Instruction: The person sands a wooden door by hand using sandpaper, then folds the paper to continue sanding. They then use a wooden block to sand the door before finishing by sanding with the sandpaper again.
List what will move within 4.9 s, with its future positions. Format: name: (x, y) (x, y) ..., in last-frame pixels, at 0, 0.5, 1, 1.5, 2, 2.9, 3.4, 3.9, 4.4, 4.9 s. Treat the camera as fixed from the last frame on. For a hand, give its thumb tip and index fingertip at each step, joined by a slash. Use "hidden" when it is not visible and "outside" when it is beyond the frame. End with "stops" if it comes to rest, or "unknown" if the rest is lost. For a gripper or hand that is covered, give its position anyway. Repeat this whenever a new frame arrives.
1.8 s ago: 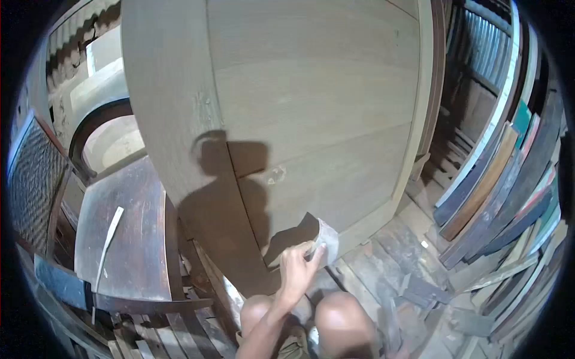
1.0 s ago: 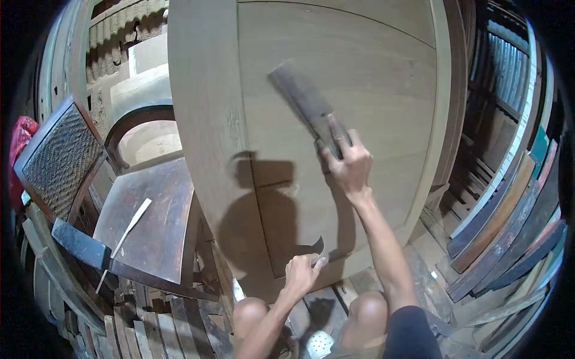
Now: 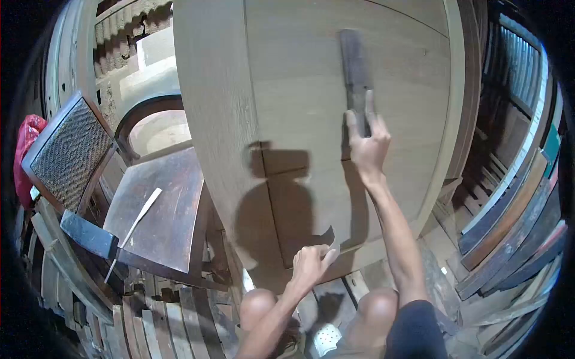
grey sandpaper sheet with yellow backing: (333, 245) (333, 237) (332, 237) (329, 238) (329, 240) (328, 240) (325, 236) (331, 241) (326, 244) (320, 246)
long wooden sanding block: (357, 84) (402, 88) (424, 98) (466, 104) (477, 110) (464, 107) (458, 99) (433, 223) hidden hidden
left hand: (334, 252)/(327, 253) (332, 241)/(323, 240) (330, 240)/(324, 241) (329, 243)/(322, 243) (329, 247)/(321, 246) (326, 248)/(320, 248) (323, 246)/(317, 246) (330, 255)/(326, 255) (325, 256)/(321, 254) (317, 256)/(315, 255)
right hand: (349, 116)/(366, 91) (398, 95)/(390, 98) (427, 105)/(418, 103) (466, 113)/(456, 103) (482, 115)/(469, 103) (470, 107)/(457, 94) (460, 102)/(457, 92) (420, 248)/(439, 235) (374, 348)/(387, 339) (369, 344)/(379, 335)

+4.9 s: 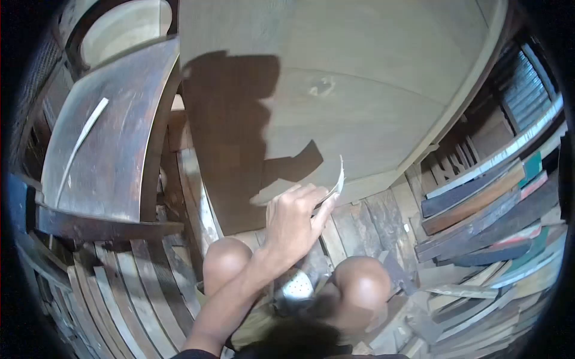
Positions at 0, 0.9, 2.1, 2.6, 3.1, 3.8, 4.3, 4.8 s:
grey sandpaper sheet with yellow backing: (338, 184) (339, 174) (331, 112) (306, 122) (316, 124) (389, 114) (348, 115) (306, 147)
left hand: (334, 198)/(328, 196) (333, 185)/(326, 186) (270, 159)/(274, 150) (254, 160)/(260, 150) (253, 159)/(257, 149) (257, 162)/(262, 156) (249, 156)/(259, 150) (275, 160)/(264, 138)
right hand: (341, 295)/(349, 286) (368, 171)/(360, 154) (316, 129)/(316, 100) (327, 124)/(316, 105) (327, 129)/(323, 109) (375, 128)/(381, 108) (343, 131)/(349, 109) (316, 170)/(313, 149)

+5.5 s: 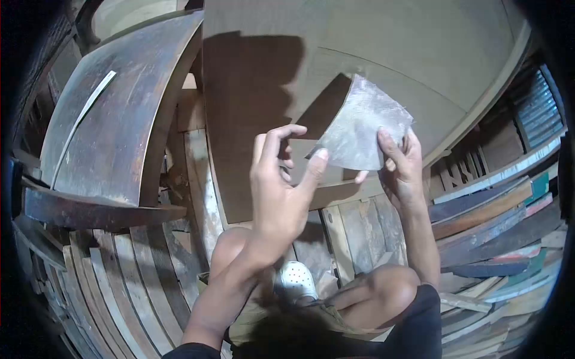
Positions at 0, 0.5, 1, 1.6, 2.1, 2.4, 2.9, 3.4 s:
grey sandpaper sheet with yellow backing: (362, 128) (327, 140) (329, 143) (343, 138) (334, 132) (335, 137) (339, 138) (342, 139)
left hand: (322, 154)/(304, 134) (313, 154)/(305, 146) (321, 154)/(314, 144) (319, 157)/(306, 141) (322, 156)/(311, 147) (319, 156)/(308, 148) (322, 157)/(311, 151) (326, 157)/(319, 151)
right hand: (383, 129)/(374, 115) (340, 158)/(333, 151) (343, 167)/(348, 144) (385, 134)/(369, 122) (482, 246)/(457, 219) (539, 265)/(481, 312) (508, 294)/(474, 336) (466, 288)/(428, 273)

